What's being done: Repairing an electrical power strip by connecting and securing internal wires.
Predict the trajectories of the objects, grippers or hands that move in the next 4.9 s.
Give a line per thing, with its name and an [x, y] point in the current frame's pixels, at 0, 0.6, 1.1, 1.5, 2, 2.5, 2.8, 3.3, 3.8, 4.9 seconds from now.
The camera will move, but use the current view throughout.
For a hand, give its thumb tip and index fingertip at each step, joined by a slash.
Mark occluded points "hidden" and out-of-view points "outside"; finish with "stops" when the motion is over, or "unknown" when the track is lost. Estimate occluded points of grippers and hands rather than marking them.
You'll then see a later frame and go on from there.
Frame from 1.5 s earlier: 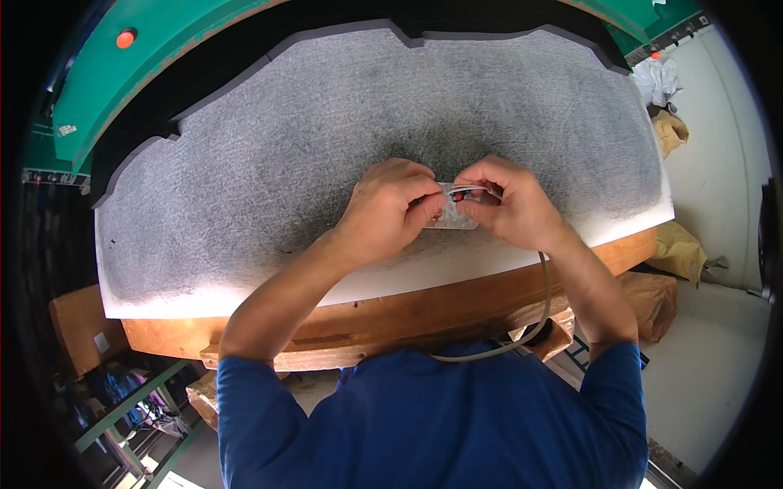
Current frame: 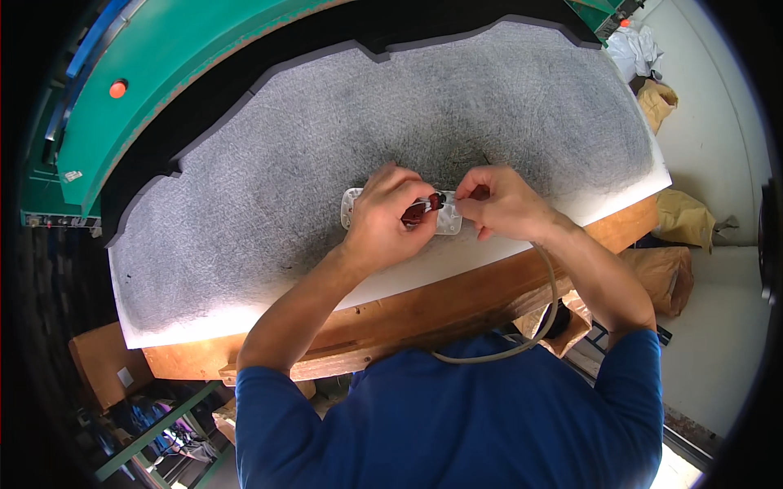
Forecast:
open white power strip: [406, 211] [403, 214] [396, 217] stops
white power cord: [549, 323] [542, 339] [538, 339] [538, 336] [537, 336] [535, 338] [529, 336] [531, 330] [535, 320] [536, 311]
left hand: [427, 209]/[428, 193] [419, 214]/[430, 185] [388, 216]/[410, 179] [390, 214]/[402, 186] [388, 211]/[390, 196] [387, 215]/[394, 207] [388, 217]/[394, 209] [385, 216]/[389, 209] [390, 241]/[389, 209] [392, 245]/[391, 211]
right hand: [458, 207]/[460, 206] [461, 213]/[464, 208] [451, 215]/[456, 209] [447, 219]/[451, 209] [443, 221]/[446, 208] [442, 221]/[444, 216] [428, 222]/[431, 220] [443, 237]/[431, 230] [441, 202]/[417, 186] [438, 208]/[436, 197]

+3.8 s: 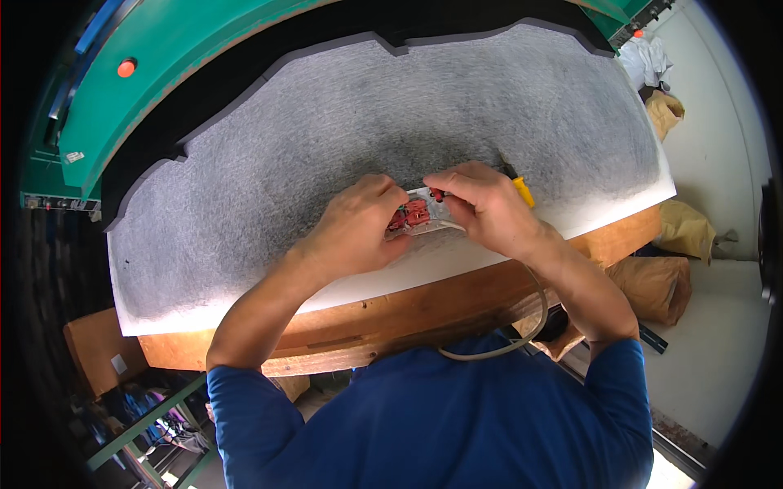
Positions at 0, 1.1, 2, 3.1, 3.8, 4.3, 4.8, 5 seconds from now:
open white power strip: [404, 215] [399, 214] [401, 210] [409, 208] [423, 201] [412, 204] [407, 205] [406, 208]
white power cord: [543, 320] [545, 311] [544, 308] [545, 306] [546, 309] [543, 311] [546, 306] [547, 303]
left hand: [401, 235]/[401, 203] [402, 239]/[404, 205] [400, 244]/[405, 206] [409, 235]/[430, 195] [402, 232]/[429, 195] [405, 232]/[426, 192] [411, 225]/[421, 200] [411, 220]/[416, 208]
right hand: [454, 198]/[433, 181] [452, 204]/[451, 193] [450, 202]/[447, 190] [453, 202]/[448, 190] [449, 202]/[444, 187] [486, 230]/[483, 216] [487, 215]/[481, 209] [486, 210]/[482, 204]

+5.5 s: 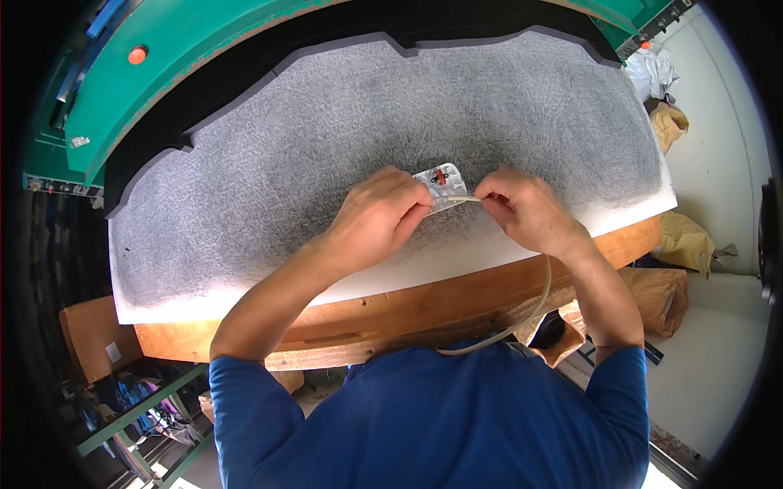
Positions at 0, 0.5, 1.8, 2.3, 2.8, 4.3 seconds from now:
white power cord: [543, 300] [537, 298] [538, 296] [536, 295] [534, 300] [528, 312]
left hand: [420, 211]/[424, 205] [429, 190]/[428, 190] [432, 192]/[438, 183] [433, 183]/[433, 184] [436, 196]/[435, 193] [423, 188]/[426, 181]
right hand: [491, 202]/[487, 198] [444, 209]/[445, 194] [451, 196]/[457, 194] [449, 190]/[452, 184] [450, 201]/[451, 195] [457, 195]/[457, 190]

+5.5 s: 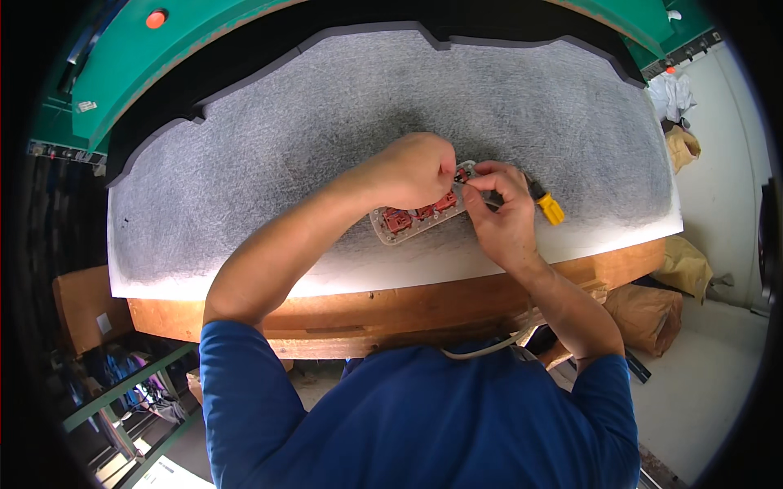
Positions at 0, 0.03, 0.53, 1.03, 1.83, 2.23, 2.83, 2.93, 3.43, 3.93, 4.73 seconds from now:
left hand: [444, 176]/[443, 176] [444, 177]/[443, 177] [448, 180]/[445, 179] [450, 200]/[452, 192] [445, 191]/[445, 184] [453, 194]/[446, 184] [447, 189]/[443, 181] [445, 186]/[442, 180] [440, 181]/[441, 180] [451, 189]/[445, 185] [451, 190]/[456, 183]
right hand: [468, 192]/[473, 187] [468, 192]/[473, 187] [466, 195]/[471, 187] [465, 196]/[470, 188] [466, 197]/[471, 187] [467, 197]/[470, 187] [462, 202]/[463, 187] [461, 203]/[460, 187] [460, 203]/[453, 183] [464, 194]/[456, 184] [471, 190]/[465, 183]

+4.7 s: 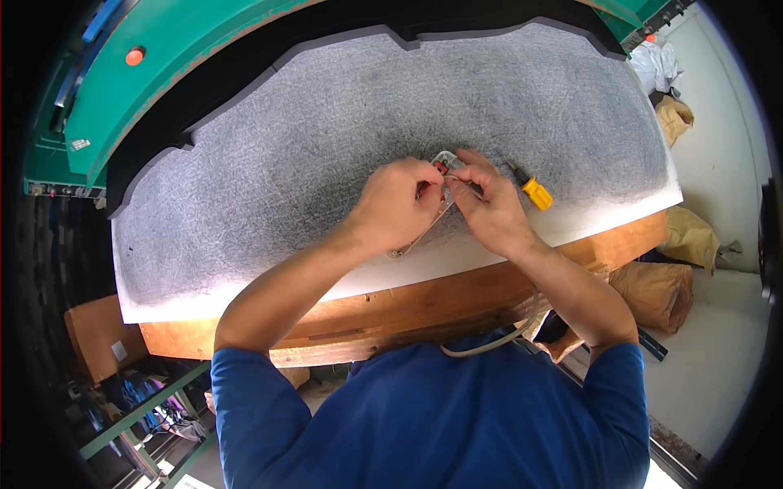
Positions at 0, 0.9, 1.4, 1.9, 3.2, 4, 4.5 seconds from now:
left hand: [433, 187]/[438, 180] [431, 186]/[434, 180] [426, 185]/[426, 178] [428, 185]/[423, 178] [434, 166]/[443, 152] [431, 188]/[428, 180] [434, 184]/[431, 179]

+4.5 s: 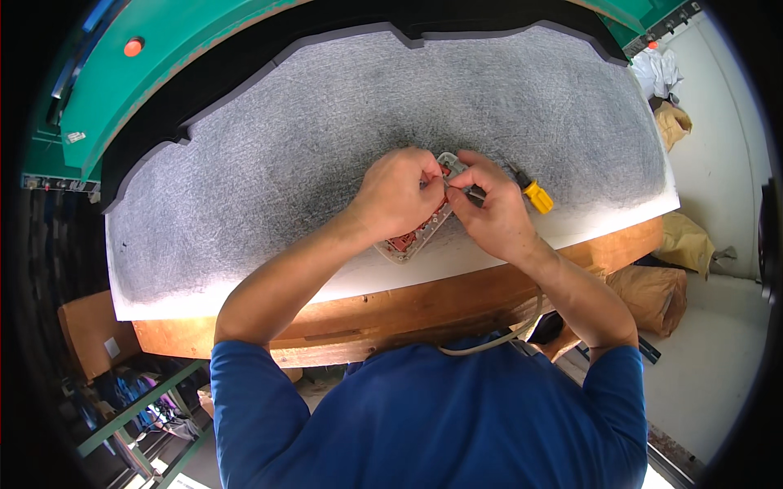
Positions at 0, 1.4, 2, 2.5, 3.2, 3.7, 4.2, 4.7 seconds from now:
left hand: [435, 185]/[432, 180] [432, 165]/[434, 163] [430, 167]/[432, 164] [429, 167]/[430, 165] [425, 179]/[427, 172] [433, 181]/[432, 173] [431, 178]/[431, 173] [426, 179]/[429, 170]
right hand: [454, 194]/[456, 184] [457, 198]/[451, 183] [453, 198]/[444, 182] [450, 196]/[447, 182] [450, 191]/[444, 179] stops

